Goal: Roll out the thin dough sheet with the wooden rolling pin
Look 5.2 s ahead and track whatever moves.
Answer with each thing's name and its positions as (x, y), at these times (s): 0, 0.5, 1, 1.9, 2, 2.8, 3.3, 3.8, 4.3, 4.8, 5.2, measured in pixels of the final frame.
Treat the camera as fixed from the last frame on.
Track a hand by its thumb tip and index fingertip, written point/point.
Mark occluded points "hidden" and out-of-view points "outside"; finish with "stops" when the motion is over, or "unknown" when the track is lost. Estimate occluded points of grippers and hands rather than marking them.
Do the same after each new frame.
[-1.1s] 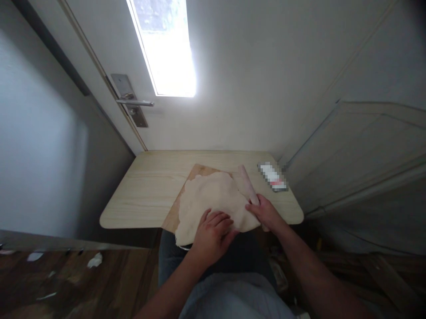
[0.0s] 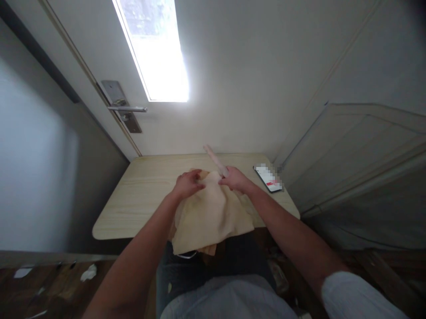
thin pale dough sheet: (212, 214) (211, 219) (211, 218) (203, 212) (203, 211) (203, 217) stops
wooden rolling pin: (220, 167) (242, 171) (313, 152) (232, 161) (232, 162) (222, 171) (216, 172) (216, 176) (207, 192) (206, 185) (205, 179)
left hand: (203, 186)/(202, 172) (190, 207)/(190, 208) (170, 221)/(171, 216) (185, 177)/(187, 173) (185, 178)/(187, 175) (180, 190)/(179, 188) (204, 207)/(204, 198) (201, 212)/(203, 206) (198, 210)/(199, 207) (199, 184)/(196, 176) (197, 170)/(196, 164)
right hand: (220, 184)/(222, 178) (236, 203)/(243, 196) (270, 206)/(282, 204) (225, 175)/(228, 174) (225, 177)/(228, 175) (220, 183)/(222, 180) (220, 183)/(221, 180) (218, 184)/(220, 181) (214, 195)/(212, 189) (213, 185)/(213, 175) (211, 170)/(213, 161)

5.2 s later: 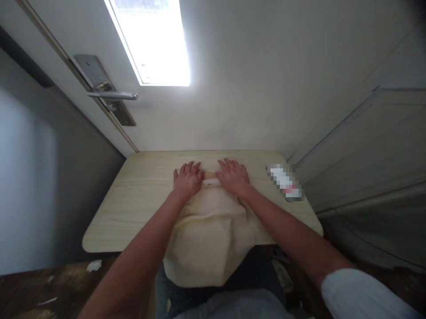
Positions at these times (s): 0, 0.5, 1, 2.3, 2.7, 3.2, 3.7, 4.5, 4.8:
wooden rolling pin: (210, 183) (211, 187) (214, 198) (212, 180) (213, 193) (214, 198) (209, 189) (206, 182) (208, 190)
left hand: (201, 172)/(200, 164) (201, 178)/(200, 169) (201, 195)/(199, 182) (202, 171)/(200, 170) (201, 182)/(199, 172) (203, 193)/(199, 183) (199, 177)/(196, 172) (197, 164)/(193, 165) (202, 180)/(198, 174)
right hand: (218, 172)/(220, 161) (220, 178)/(224, 167) (226, 190)/(227, 180) (218, 164)/(225, 166) (222, 182)/(226, 176) (221, 187)/(227, 179) (214, 172)/(218, 167) (209, 161)/(216, 160) (215, 174)/(220, 167)

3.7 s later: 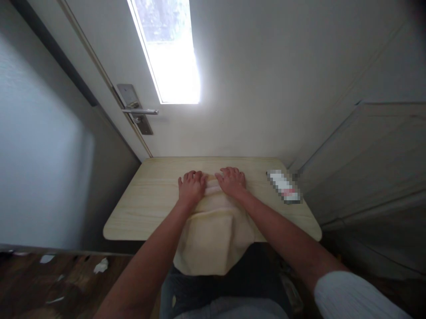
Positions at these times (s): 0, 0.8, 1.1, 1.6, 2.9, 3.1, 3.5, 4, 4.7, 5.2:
wooden rolling pin: (212, 190) (210, 184) (212, 190) (209, 195) (202, 186) (202, 185) (203, 191) (206, 201) (225, 199) (226, 190)
left hand: (204, 178)/(202, 174) (202, 167)/(199, 169) (206, 180)/(203, 176) (204, 201)/(203, 197) (194, 175)/(194, 171) (194, 174)/(194, 170) (197, 183)/(195, 176) (201, 202)/(199, 192) (219, 198)/(217, 186) (221, 179)/(219, 170)
right hand: (217, 174)/(221, 170) (213, 165)/(220, 164) (218, 176)/(223, 171) (217, 187)/(220, 180) (202, 169)/(207, 163) (202, 169)/(207, 163) (206, 178)/(210, 169) (212, 197)/(216, 185) (233, 190)/(236, 182) (233, 177)/(235, 170)

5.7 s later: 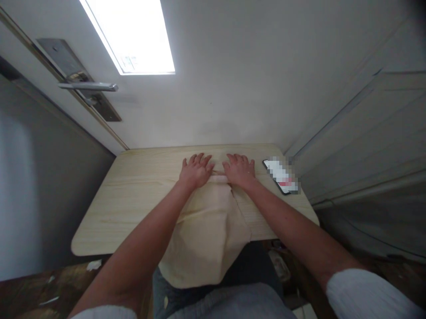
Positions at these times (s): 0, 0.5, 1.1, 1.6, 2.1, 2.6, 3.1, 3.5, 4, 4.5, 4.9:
wooden rolling pin: (218, 179) (217, 196) (216, 181) (218, 184) (203, 197) (198, 195) (197, 183) (196, 182) (199, 196) (199, 195) (197, 182)
left hand: (213, 166)/(211, 157) (210, 196)/(207, 180) (213, 167)/(209, 157) (215, 183)/(214, 171) (200, 206)/(198, 198) (190, 191)/(187, 176) (188, 170)/(186, 161) (186, 166)/(185, 158) (191, 192)/(189, 179) (191, 189)/(190, 177) (188, 169)/(187, 160)
right hand: (225, 163)/(228, 156) (226, 193)/(230, 179) (221, 166)/(226, 156) (221, 175)/(226, 166) (212, 185)/(215, 174) (202, 180)/(205, 166) (198, 162)/(204, 151) (199, 157)/(205, 149) (205, 182)/(210, 167) (204, 181)/(208, 167) (200, 163)/(206, 153)

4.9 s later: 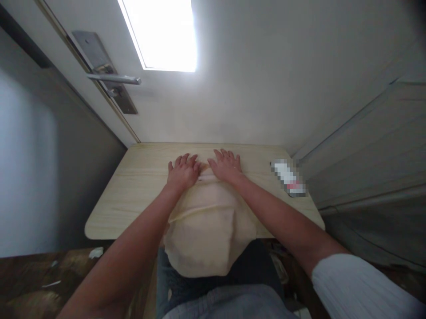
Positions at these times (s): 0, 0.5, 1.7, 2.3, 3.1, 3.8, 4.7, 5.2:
thin pale dough sheet: (207, 220) (207, 220) (207, 220) (207, 220) (207, 220) (207, 220) (209, 220) (207, 229)
wooden rolling pin: (206, 178) (205, 174) (207, 183) (204, 173) (208, 190) (213, 202) (240, 183) (243, 178)
left hand: (198, 164)/(197, 156) (196, 153)/(193, 150) (201, 175)/(198, 165) (198, 153)/(195, 149) (202, 183)/(198, 171) (204, 201)/(203, 194) (180, 200)/(174, 205) (172, 195)/(170, 196)
right hand: (210, 160)/(216, 151) (211, 149)/(216, 146) (211, 170)/(216, 159) (208, 149)/(214, 144) (213, 179)/(218, 166) (215, 203)/(221, 195) (234, 194)/(241, 196) (232, 192)/(243, 193)

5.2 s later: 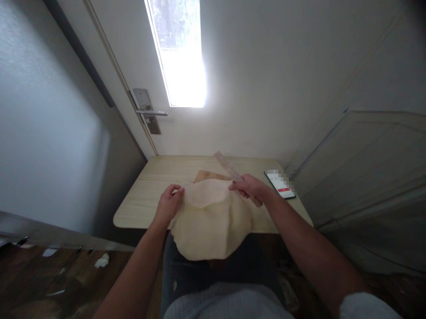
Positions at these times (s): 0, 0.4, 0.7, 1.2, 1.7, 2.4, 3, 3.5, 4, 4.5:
thin pale dough sheet: (210, 217) (208, 203) (209, 190) (209, 190) (209, 193) (206, 190) (199, 194) (199, 196) (198, 213) (200, 209)
wooden rolling pin: (237, 178) (239, 158) (233, 148) (224, 153) (224, 161) (235, 157) (229, 169) (228, 170) (235, 188) (221, 172)
left hand: (184, 190)/(182, 192) (181, 169)/(179, 172) (184, 158)/(183, 160) (188, 163)/(183, 163) (188, 177)/(181, 168) (182, 165)/(179, 158) (184, 205)/(179, 195) (192, 220)/(195, 218) (179, 253)/(185, 235) (207, 249)/(213, 229)
right hand: (229, 189)/(238, 190) (228, 168)/(236, 170) (224, 156)/(229, 159) (221, 162)/(223, 163) (222, 169)/(225, 169) (226, 162)/(228, 164) (220, 172)/(223, 175) (222, 177)/(223, 174) (229, 197)/(229, 196) (219, 179)/(220, 175)

